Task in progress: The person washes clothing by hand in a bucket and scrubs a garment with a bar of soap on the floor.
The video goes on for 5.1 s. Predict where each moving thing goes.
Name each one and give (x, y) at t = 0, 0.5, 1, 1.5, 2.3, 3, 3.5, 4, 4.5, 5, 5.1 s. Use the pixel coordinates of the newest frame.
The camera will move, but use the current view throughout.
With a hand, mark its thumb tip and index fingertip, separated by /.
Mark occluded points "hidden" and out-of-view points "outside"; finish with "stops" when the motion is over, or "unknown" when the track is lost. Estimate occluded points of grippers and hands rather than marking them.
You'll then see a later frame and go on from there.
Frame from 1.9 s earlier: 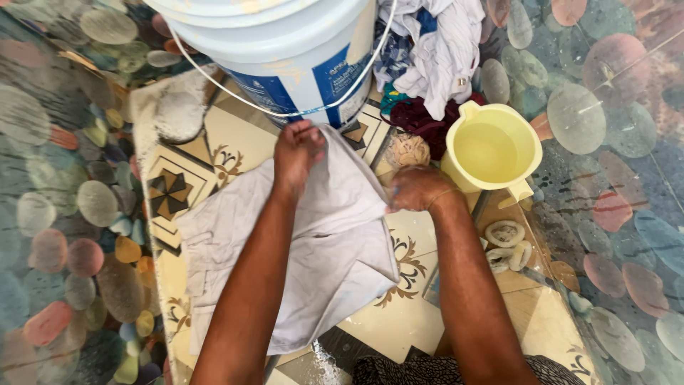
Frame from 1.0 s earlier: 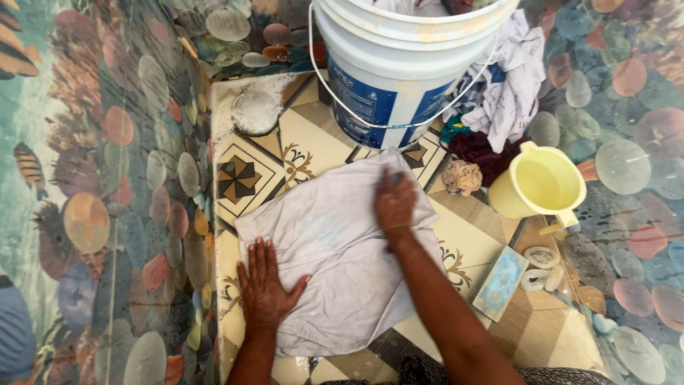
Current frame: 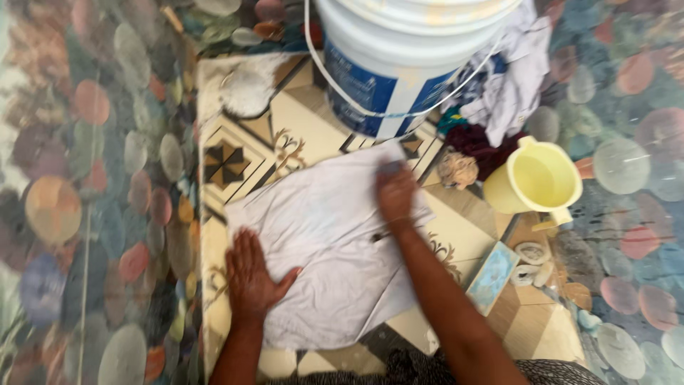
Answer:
white shorts: (326, 246) (343, 240) (331, 241) (339, 243) (336, 244) (328, 243) stops
blue soap bar: (390, 170) (267, 235) (302, 175) (307, 218) (351, 212) (343, 207) (338, 201) (327, 212) (330, 191) (314, 210) (299, 208)
right hand: (366, 182)/(373, 162) (266, 244)/(260, 225) (301, 186)/(298, 175) (314, 232)/(304, 221) (404, 209)/(419, 202) (332, 235)/(322, 213) (344, 213)/(335, 198) (338, 219)/(326, 202) (331, 203)/(331, 182) (317, 227)/(304, 211) (304, 222)/(287, 205)

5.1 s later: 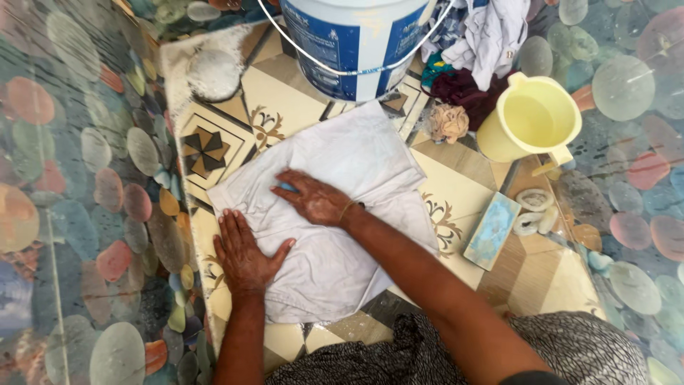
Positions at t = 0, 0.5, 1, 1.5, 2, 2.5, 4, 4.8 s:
white shorts: (321, 219) (323, 212) (315, 218) (310, 199) (291, 210) (302, 196) (313, 190) (319, 192)
blue soap bar: (286, 186) (345, 124) (373, 211) (359, 182) (330, 200) (367, 190) (324, 193) (294, 229)
left hand: (292, 239)/(232, 212) (290, 238)/(234, 211) (289, 238)/(227, 211) (282, 209)/(223, 189) (263, 237)/(202, 230) (279, 217)/(256, 195) (320, 286)/(251, 245) (325, 284)/(261, 244)
right hand: (293, 200)/(273, 185) (339, 135)/(335, 119) (365, 229)/(374, 190) (359, 198)/(350, 164) (337, 217)/(323, 183) (376, 211)/(355, 175) (325, 211)/(321, 204) (292, 240)/(290, 225)

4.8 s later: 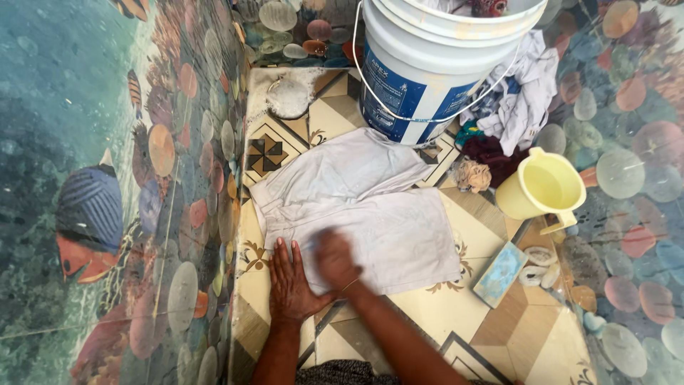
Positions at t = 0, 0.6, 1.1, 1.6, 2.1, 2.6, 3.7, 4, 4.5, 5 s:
white shorts: (351, 211) (349, 209) (350, 206) (351, 209) (351, 209) (349, 206) (362, 227) (366, 228) (345, 223) (328, 226)
blue soap bar: (318, 242) (306, 256) (319, 273) (337, 271) (361, 243) (379, 198) (489, 228) (499, 238) stops
pale blue scrub brush: (500, 274) (500, 274) (500, 274) (500, 274) (500, 274) (500, 274) (500, 274) (515, 269) (541, 260) (359, 256)
left hand: (339, 294)/(290, 245) (340, 283)/(289, 234) (317, 276)/(296, 239) (318, 270)/(295, 240) (319, 268)/(292, 238) (321, 261)/(286, 231) (317, 276)/(293, 248) (354, 272)/(320, 236) (358, 275)/(327, 226) (311, 287)/(280, 249)
right hand: (315, 250)/(316, 237) (315, 265)/(313, 247) (323, 288)/(318, 272) (339, 276)/(337, 275) (361, 248)/(359, 239) (374, 206)/(380, 187) (478, 237)/(487, 219) (494, 245)/(542, 233) (515, 257)/(560, 251) (355, 253)/(365, 226)

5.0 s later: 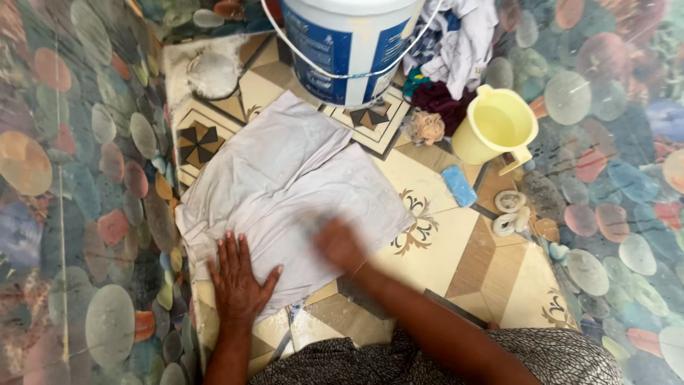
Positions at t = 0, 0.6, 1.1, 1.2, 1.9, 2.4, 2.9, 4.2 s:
white shorts: (286, 201) (288, 192) (290, 192) (291, 191) (295, 187) (297, 184) (296, 179) (300, 197)
pale blue scrub brush: (321, 228) (375, 166) (390, 163) (362, 200) (265, 248) (272, 247) (265, 233) (399, 154)
left hand: (279, 267)/(239, 234) (263, 256)/(231, 230) (269, 256)/(234, 229) (270, 255)/(234, 228) (263, 265)/(227, 234) (270, 256)/(231, 229) (254, 266)/(213, 234) (283, 257)/(245, 218)
right hand: (320, 224)/(325, 194) (359, 181)/(370, 152) (372, 169)/(384, 140) (356, 186)/(364, 156) (261, 259)/(249, 229) (259, 261)/(247, 233) (255, 243)/(245, 220) (380, 158)/(403, 131)

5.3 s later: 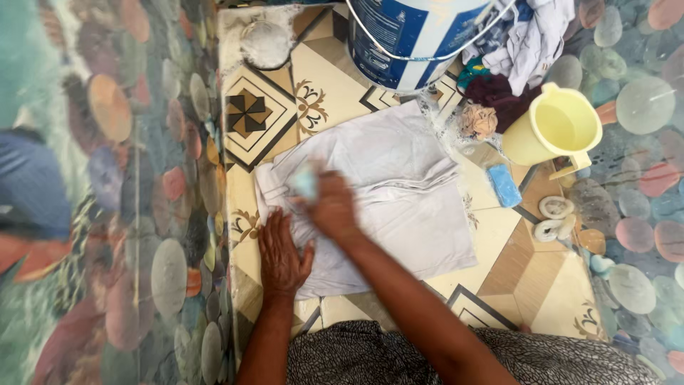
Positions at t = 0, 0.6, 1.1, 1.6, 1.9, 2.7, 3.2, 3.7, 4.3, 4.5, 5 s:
white shorts: (369, 200) (365, 199) (364, 199) (363, 197) (362, 195) (363, 201) (360, 210) (350, 212) (377, 208) (414, 87) (356, 184)
pale blue scrub brush: (310, 182) (314, 178) (347, 137) (375, 116) (295, 164) (437, 110) (388, 119) (388, 174) (433, 132) (535, 82) (474, 239)
left hand: (310, 238)/(285, 214) (305, 241)/(285, 212) (305, 241)/(280, 212) (306, 234)/(286, 209) (302, 234)/(283, 216) (297, 241)/(290, 244) (299, 242)/(291, 245) (300, 225)/(248, 199) (305, 191)/(297, 181) (288, 134)/(286, 138) (270, 239)/(273, 232)
right hand: (294, 199)/(316, 163) (298, 194)/(304, 160) (325, 152)/(336, 120) (353, 126)/(367, 96) (295, 181)/(295, 148) (417, 119)/(438, 94) (377, 132)/(388, 106) (392, 195)/(411, 161) (434, 167)/(456, 134) (501, 108)/(540, 76) (493, 240)/(479, 218)

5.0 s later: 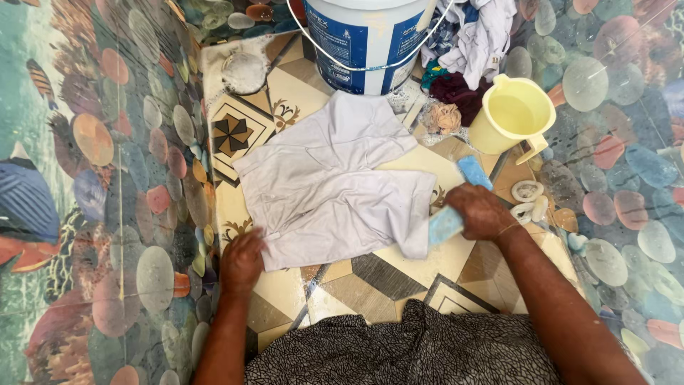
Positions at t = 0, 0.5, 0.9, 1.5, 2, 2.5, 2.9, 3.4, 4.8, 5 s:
white shorts: (333, 187) (325, 189) (336, 192) (336, 187) (336, 182) (341, 186) (332, 185) (324, 175) (335, 205) (335, 209)
pale blue scrub brush: (446, 225) (385, 215) (451, 182) (313, 214) (294, 218) (292, 212) (299, 181) (309, 128) (369, 142) (357, 149)
left hand: (260, 243)/(262, 238) (315, 261)/(270, 212) (313, 261)/(269, 216) (312, 252)/(258, 220) (315, 250)/(254, 219) (317, 253)/(262, 226) (315, 251)/(253, 222) (311, 239)/(249, 214) (358, 242)/(305, 214) (358, 241)/(305, 213)
right hand: (464, 224)/(447, 204) (389, 236)/(396, 201) (443, 202)/(470, 184) (307, 235)/(321, 195) (299, 231)/(290, 202) (299, 222)/(284, 195) (309, 182)/(300, 151) (315, 145)/(310, 108) (359, 165)/(354, 141) (343, 179)/(339, 154)

